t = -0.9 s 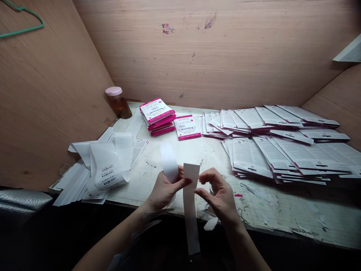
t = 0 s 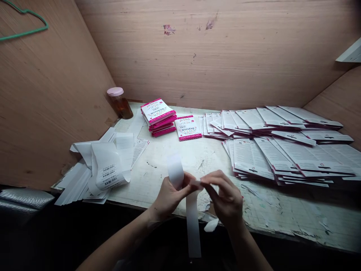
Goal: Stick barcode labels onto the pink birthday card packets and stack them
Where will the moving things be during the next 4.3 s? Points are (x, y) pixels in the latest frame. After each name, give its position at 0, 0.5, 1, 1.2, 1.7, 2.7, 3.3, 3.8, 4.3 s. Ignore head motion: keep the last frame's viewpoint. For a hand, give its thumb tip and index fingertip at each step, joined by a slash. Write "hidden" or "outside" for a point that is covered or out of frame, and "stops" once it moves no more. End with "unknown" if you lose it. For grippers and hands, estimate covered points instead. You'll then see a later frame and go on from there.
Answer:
white paper strip: (193, 213) (206, 195) (189, 192) stops
white paper strip: hidden hidden (185, 185) (193, 190) (193, 185) (194, 176) stops
white paper strip: hidden hidden hidden hidden hidden (170, 185) (188, 186) (188, 186) hidden
white paper strip: hidden hidden hidden hidden hidden hidden (147, 187) (159, 181) (203, 170)
white paper strip: hidden hidden hidden hidden hidden hidden hidden (151, 169) (162, 176)
white paper strip: (176, 173) (176, 192) (170, 191) (168, 188) (172, 188) (161, 178) (157, 181) (147, 184) (139, 168)
left hand: (197, 183)/(194, 178) (182, 173)/(183, 171) (177, 172)/(177, 174) (174, 171)/(173, 171) (181, 176)/(179, 175) (169, 171)/(167, 167) (168, 171)/(166, 165) (151, 168)/(150, 164) (144, 158)/(141, 150)
right hand: (207, 180)/(204, 179) (199, 151)/(201, 153) (189, 165)/(192, 164) (192, 166)/(198, 155) (176, 171)/(182, 171) (172, 164)/(176, 168) (158, 165)/(169, 169) (171, 163)/(174, 161) (164, 164)/(164, 156)

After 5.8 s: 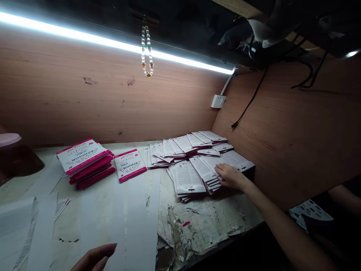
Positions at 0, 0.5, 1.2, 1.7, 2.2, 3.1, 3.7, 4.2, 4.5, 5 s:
bundle of pink card packets: (220, 166) (219, 167) (194, 205) (197, 234) (196, 231) (197, 229) (199, 236) (184, 212) (154, 220) (148, 232)
single pink card packet: (187, 177) (187, 177) (187, 177) (187, 177) (187, 177) (214, 196) (197, 226) hidden hidden hidden
right hand: (221, 180)/(214, 169) (221, 179)/(211, 169) (219, 208)/(213, 208) (210, 233)/(207, 219) (196, 196)/(190, 185) (226, 209)/(220, 201) (214, 233)/(210, 230) (196, 219)/(197, 206) (162, 218)/(164, 212) (157, 229)/(159, 221)

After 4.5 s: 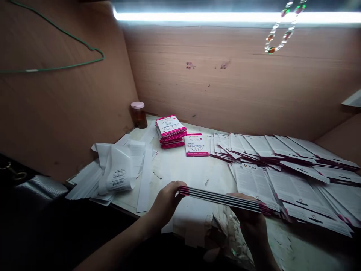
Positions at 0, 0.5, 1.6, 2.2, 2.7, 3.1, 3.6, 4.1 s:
white paper strip: (204, 184) (204, 184) (201, 213) (200, 214) (194, 216) (195, 207) (195, 188) (195, 188)
bundle of pink card packets: (223, 200) (216, 205) (199, 185) stops
left hand: (186, 192)/(188, 192) (177, 196)/(181, 195) (189, 192)/(193, 187) (188, 193)/(194, 181) (189, 193)/(196, 182) (190, 193)/(196, 182) (188, 193)/(195, 178) (188, 193)/(195, 172)
right hand: (232, 204)/(234, 200) (228, 210)/(230, 205) (196, 162)/(196, 159) (197, 178)/(193, 179) (194, 249)/(192, 232) (201, 201)/(199, 204) (198, 174)/(199, 177) (198, 173)/(198, 175)

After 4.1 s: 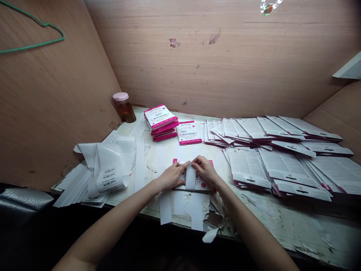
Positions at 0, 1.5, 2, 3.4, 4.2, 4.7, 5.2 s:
bundle of pink card packets: (193, 175) (196, 178) (195, 176) (193, 176) (188, 161) (160, 114) (161, 114)
left hand: (184, 183)/(190, 162) (187, 180)/(191, 171) (186, 183)/(190, 171) (187, 183)/(187, 175) (182, 147)/(179, 144) (155, 115)/(152, 113) (190, 181)/(195, 174)
right hand: (192, 163)/(193, 165) (175, 174)/(173, 171) (167, 201)/(164, 206) (191, 161)/(194, 153) (208, 185)/(213, 172) unknown

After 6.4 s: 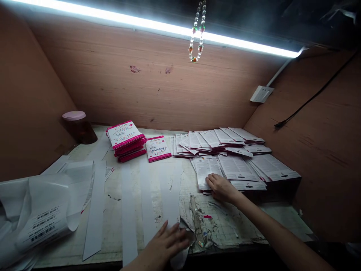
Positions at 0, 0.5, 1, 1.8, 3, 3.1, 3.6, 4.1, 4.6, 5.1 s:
white paper strip: (171, 207) (171, 207) (171, 207) (171, 207) (166, 221) (165, 223) (164, 227) (167, 224) (174, 200) (175, 198)
bundle of pink card packets: (209, 172) (211, 171) (207, 226) (210, 235) (177, 194) stops
left hand: (177, 268)/(187, 234) (172, 232)/(175, 206) (179, 223)/(178, 217) (182, 234)/(178, 204) (163, 211)/(169, 197) (164, 211)/(169, 197) (167, 211)/(173, 191) (169, 207)/(177, 194) (169, 198)/(175, 179) (172, 205)/(173, 176)
right hand: (214, 190)/(206, 180) (224, 185)/(216, 178) (232, 227)/(219, 208) (245, 246)/(233, 230) (180, 168)/(182, 164) (180, 169)/(181, 169) (169, 218)/(167, 206) (172, 232)/(166, 234) (175, 188)/(177, 193) (173, 190)/(173, 187)

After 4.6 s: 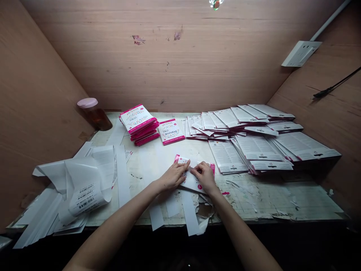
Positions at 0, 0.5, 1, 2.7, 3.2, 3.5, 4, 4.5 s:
bundle of pink card packets: (195, 175) (194, 175) (194, 178) (192, 176) (177, 128) (181, 127) stops
bundle of pink card packets: (228, 157) (228, 157) (228, 157) (228, 157) (228, 157) (226, 156) (227, 171) (227, 180)
left hand: (186, 178)/(191, 160) (190, 184)/(189, 158) (191, 186)/(188, 158) (193, 162)/(187, 155) (173, 132)/(164, 126) (187, 149)/(187, 140) (211, 167)/(208, 164) (212, 175)/(208, 174)
right hand: (191, 169)/(194, 173) (191, 170)/(190, 167) (147, 239)/(146, 246) (198, 189)/(205, 173) (234, 181)/(232, 173) (237, 169)/(225, 157) (256, 185)/(248, 165) (267, 167)/(257, 158)

